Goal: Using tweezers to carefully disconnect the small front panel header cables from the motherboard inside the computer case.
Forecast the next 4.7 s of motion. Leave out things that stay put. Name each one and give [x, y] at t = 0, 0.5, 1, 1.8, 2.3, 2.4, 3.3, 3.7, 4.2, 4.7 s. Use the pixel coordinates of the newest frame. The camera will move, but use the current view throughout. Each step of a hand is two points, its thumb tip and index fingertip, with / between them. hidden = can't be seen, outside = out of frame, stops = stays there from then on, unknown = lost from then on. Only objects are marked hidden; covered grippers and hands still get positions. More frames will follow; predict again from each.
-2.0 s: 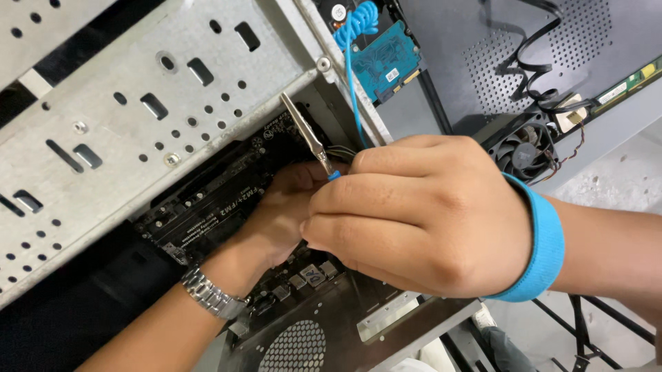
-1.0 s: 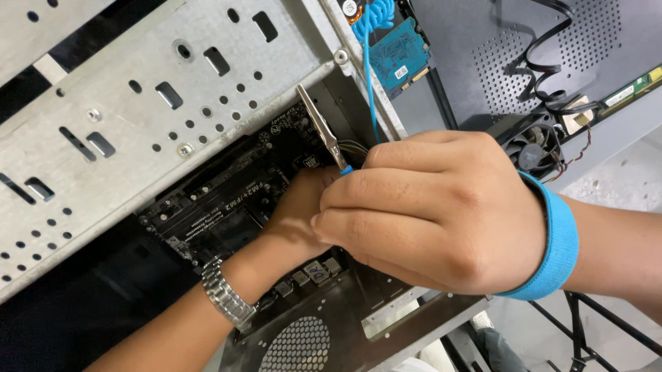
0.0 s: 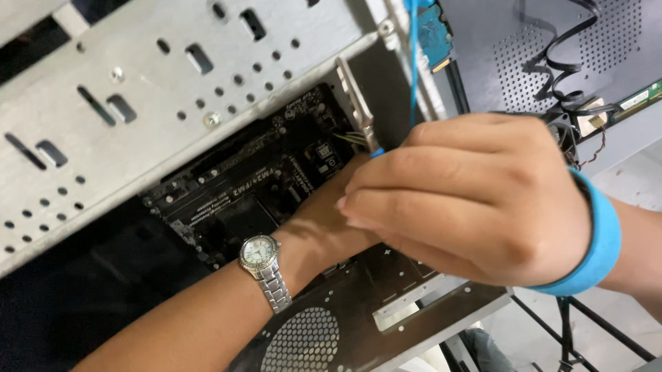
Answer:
multicolored front panel cable bundle: [354, 138] [342, 144] [345, 141] [350, 143] [346, 145] [348, 146] [279, 251] [351, 136] [358, 125] [356, 126]
left hand: [413, 195]/[428, 201] [397, 198]/[418, 208] [394, 212]/[392, 218] [414, 223]/[407, 230] [404, 192]/[411, 213] [406, 191]/[414, 211] unknown
right hand: [366, 221]/[352, 205] [349, 217]/[342, 204] [364, 209]/[348, 193] [353, 215]/[345, 205] [348, 213]/[349, 208] [348, 214]/[349, 208] [433, 307]/[420, 284] [388, 195]/[386, 198] [381, 177]/[387, 169] [397, 181]/[399, 169]

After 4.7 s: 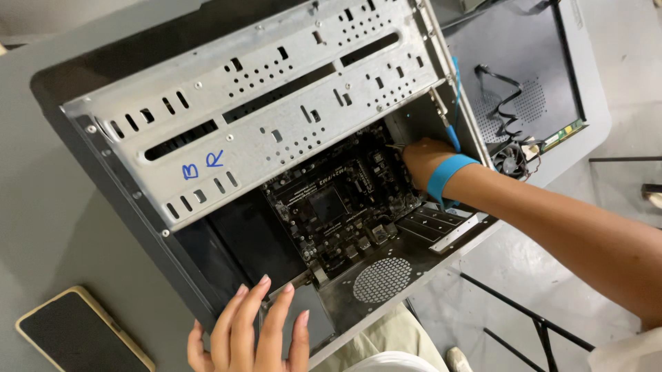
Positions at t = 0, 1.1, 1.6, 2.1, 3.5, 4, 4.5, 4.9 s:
multicolored front panel cable bundle: [398, 149] [427, 155] [427, 155] [397, 154] [406, 155] [405, 157] stops
right hand: [426, 186]/[424, 179] [536, 180]/[541, 174] [484, 175]/[474, 173] [436, 209]/[426, 196] [448, 219]/[425, 200] [454, 210]/[445, 201] [464, 222]/[439, 199] [455, 216]/[437, 192]

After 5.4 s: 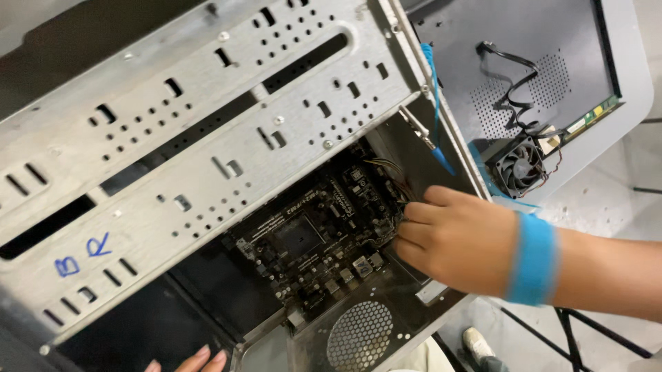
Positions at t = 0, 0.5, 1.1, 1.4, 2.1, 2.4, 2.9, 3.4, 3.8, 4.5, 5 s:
multicolored front panel cable bundle: [394, 176] [394, 176] [403, 193] [400, 189] [403, 188] [402, 188] [391, 178] [390, 179] [390, 181] [396, 183] [399, 180]
right hand: [409, 253]/[419, 257] [482, 231]/[469, 210] [475, 212]/[450, 200] [475, 211]/[448, 202] [477, 212]/[449, 201] [475, 212]/[448, 201] [475, 213]/[448, 201] [476, 213]/[449, 200] [476, 213]/[450, 200] [475, 213]/[451, 202] [478, 209]/[449, 202]

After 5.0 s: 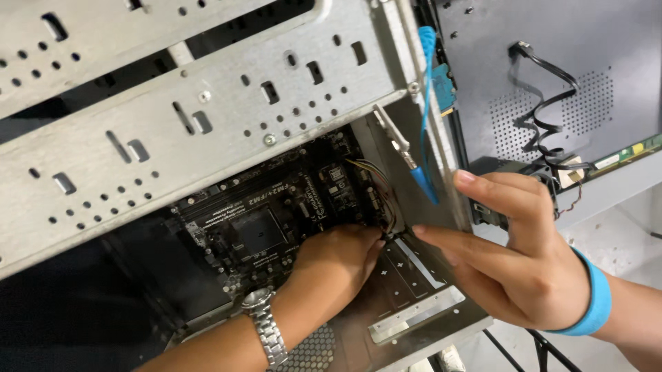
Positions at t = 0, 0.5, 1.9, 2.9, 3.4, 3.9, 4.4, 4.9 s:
multicolored front panel cable bundle: [383, 189] [382, 185] [369, 170] [375, 172] stops
left hand: [380, 249]/[381, 246] [377, 246]/[374, 255] [357, 238]/[362, 226] [387, 242]/[390, 227] [382, 237]/[376, 247] [385, 240]/[383, 241] [385, 233]/[380, 238] [383, 244]/[376, 233]

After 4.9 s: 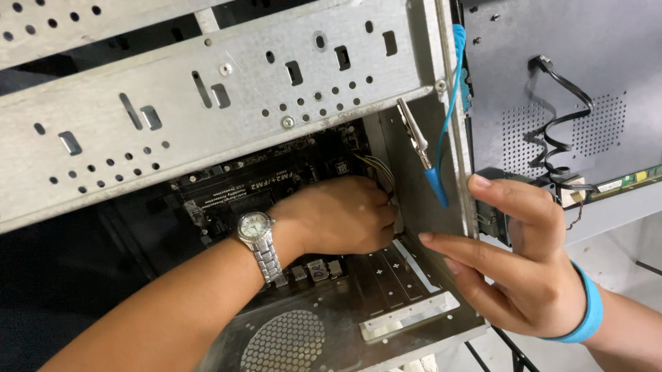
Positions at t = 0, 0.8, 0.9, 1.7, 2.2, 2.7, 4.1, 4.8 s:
multicolored front panel cable bundle: [385, 174] [386, 176] [386, 177] [386, 187] [387, 184] [388, 175] [387, 179] [387, 184]
left hand: [385, 243]/[378, 231] [403, 229]/[407, 217] [402, 230]/[406, 217] [374, 245]/[381, 238] [384, 224]/[391, 216] [404, 207]/[403, 209] [384, 234]/[387, 225] [376, 218]/[388, 214]

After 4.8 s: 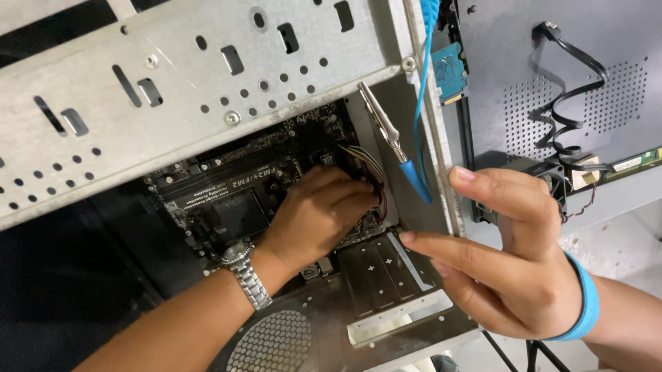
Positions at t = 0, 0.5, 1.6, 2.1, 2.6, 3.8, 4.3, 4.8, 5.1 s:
multicolored front panel cable bundle: [374, 174] [373, 173] [351, 148] [354, 146] hidden hidden [355, 165] [376, 154] [375, 134]
left hand: [365, 210]/[377, 206] [366, 202]/[375, 199] [371, 213]/[373, 215] [376, 211]/[374, 214] [400, 197]/[386, 204] [376, 191]/[372, 197] [339, 224]/[346, 225] outside outside
right hand: [453, 255]/[413, 244] [452, 253]/[411, 244] [449, 257]/[410, 245] [455, 250]/[414, 242] [458, 251]/[424, 236] [459, 248]/[428, 231] [442, 266]/[432, 230] [392, 222]/[392, 225] [395, 186]/[397, 176]

